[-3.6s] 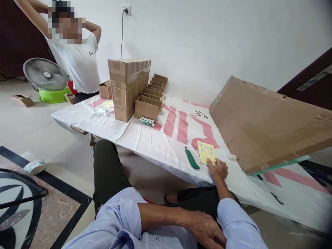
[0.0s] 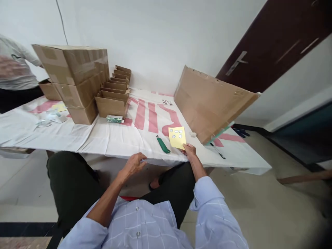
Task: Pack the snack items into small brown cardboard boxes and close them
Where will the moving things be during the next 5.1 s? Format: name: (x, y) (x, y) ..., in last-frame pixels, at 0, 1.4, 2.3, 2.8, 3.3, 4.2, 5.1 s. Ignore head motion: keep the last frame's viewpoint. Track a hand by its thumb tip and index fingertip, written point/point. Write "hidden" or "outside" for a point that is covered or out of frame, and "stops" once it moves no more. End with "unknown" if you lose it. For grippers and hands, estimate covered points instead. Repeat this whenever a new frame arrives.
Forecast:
yellow label sheet: (177, 137) (154, 150) (153, 160) (151, 162) (152, 163) (147, 160) (160, 153)
left hand: (145, 162)/(148, 160) (154, 147)/(151, 149) (150, 143)/(148, 148) (150, 147)/(148, 150) (150, 146)/(148, 150) (150, 146)/(147, 147) (134, 138)/(133, 144)
right hand: (180, 144)/(182, 144) (160, 155)/(160, 156) (154, 153)/(155, 155) (155, 148)/(155, 153) (152, 148)/(154, 150) (151, 147)/(153, 152) (162, 147)/(163, 147)

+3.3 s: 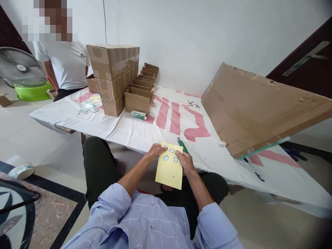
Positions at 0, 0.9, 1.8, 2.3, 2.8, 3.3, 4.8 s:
yellow label sheet: (170, 165) (166, 161) (180, 156) (226, 168) (209, 156) hidden (167, 154)
left hand: (171, 148)/(167, 151) (170, 147)/(166, 147) (156, 136)/(153, 142) (103, 135)/(99, 139) (149, 159)/(143, 158) (160, 163)/(154, 164) (160, 156)/(156, 161)
right hand: (172, 150)/(173, 153) (172, 148)/(172, 154) (184, 151)/(184, 151) (228, 166)/(228, 163) (214, 154)/(213, 155) unknown

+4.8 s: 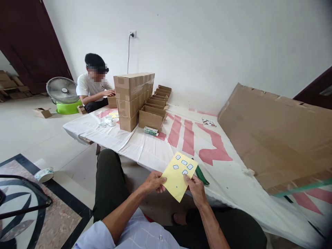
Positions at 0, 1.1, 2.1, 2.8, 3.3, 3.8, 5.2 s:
yellow label sheet: (179, 176) (173, 176) (206, 178) (221, 176) (217, 173) (219, 175) (219, 175)
small brown cardboard box: (113, 102) (113, 102) (113, 102) (113, 102) (113, 102) (113, 102) (125, 139)
left hand: (170, 178)/(166, 184) (161, 181)/(155, 185) (192, 180)/(184, 181) (186, 193)/(179, 192) (178, 188)/(176, 189) (172, 186)/(173, 187) (116, 131)/(114, 129)
right hand: (183, 174)/(182, 174) (176, 176)/(176, 179) (207, 177)/(207, 180) (222, 176)/(226, 178) (220, 176)/(218, 173) (199, 178)/(199, 176) (150, 154)/(150, 151)

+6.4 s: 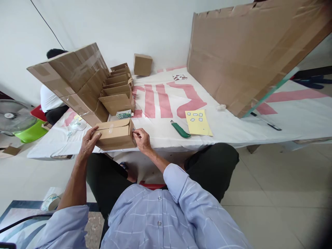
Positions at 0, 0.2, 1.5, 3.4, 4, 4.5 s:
small brown cardboard box: (115, 135) (115, 134) (115, 138) (111, 137) (99, 138) (97, 140)
small blue-bordered label sticker: (133, 131) (134, 131) (204, 122) (194, 119) stops
right hand: (133, 134)/(132, 134) (133, 133)/(132, 134) (204, 123)/(203, 125) (195, 119)/(194, 123) (196, 117)/(196, 120) (196, 118)/(193, 120)

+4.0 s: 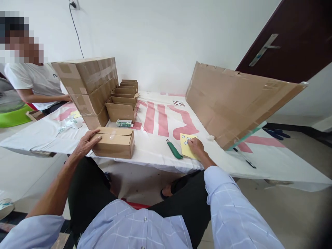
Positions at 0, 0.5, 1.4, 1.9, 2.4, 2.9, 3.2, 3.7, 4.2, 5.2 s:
small brown cardboard box: (113, 142) (112, 143) (113, 143) (112, 142) (129, 143) (135, 141) (136, 141) (130, 145) (129, 147) (130, 150)
strip of clear tape: (113, 134) (113, 134) (113, 134) (113, 134) (113, 134) (113, 134) (113, 134) (113, 134) (113, 134) (120, 139)
left hand: (100, 137)/(99, 131) (100, 136)/(99, 130) (100, 137)/(100, 132) (98, 135)/(97, 130) (111, 151)/(106, 125) (124, 161)/(117, 122) (120, 161)/(116, 129) (112, 148)/(115, 140) (115, 145)/(114, 145) (117, 146)/(114, 136)
right hand: (188, 141)/(187, 143) (187, 141)/(185, 142) (191, 144)/(187, 142) (164, 143)/(164, 136) (143, 148)/(143, 144) (151, 146)/(150, 148) (151, 147)/(150, 147) (147, 150)/(149, 142) (159, 145)/(158, 142) (133, 139)/(133, 144)

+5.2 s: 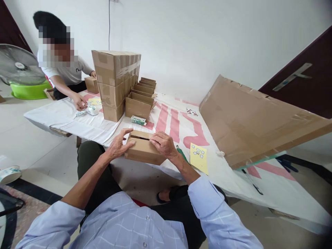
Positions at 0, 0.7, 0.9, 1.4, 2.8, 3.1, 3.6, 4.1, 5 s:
small brown cardboard box: (145, 148) (149, 151) (148, 151) (146, 150) (152, 152) (152, 152) (144, 143) (152, 144) (152, 144)
strip of clear tape: (150, 138) (191, 139) (191, 149) (194, 163) (198, 170) (199, 171) (199, 162) (195, 163) (209, 181)
left hand: (135, 142)/(133, 131) (134, 149)/(137, 142) (133, 149)/(137, 141) (133, 144)/(130, 136) (133, 137)/(126, 137) (134, 139)/(127, 136) (137, 138)/(127, 131) (161, 156)/(156, 151) (187, 176)/(177, 176)
right hand: (151, 139)/(149, 143) (185, 133)/(184, 137) (182, 142)/(181, 146) (180, 149)/(172, 149) (179, 158)/(168, 155) (180, 159)/(166, 159) (181, 152)/(169, 151) (175, 156)/(170, 155) (186, 167)/(183, 169)

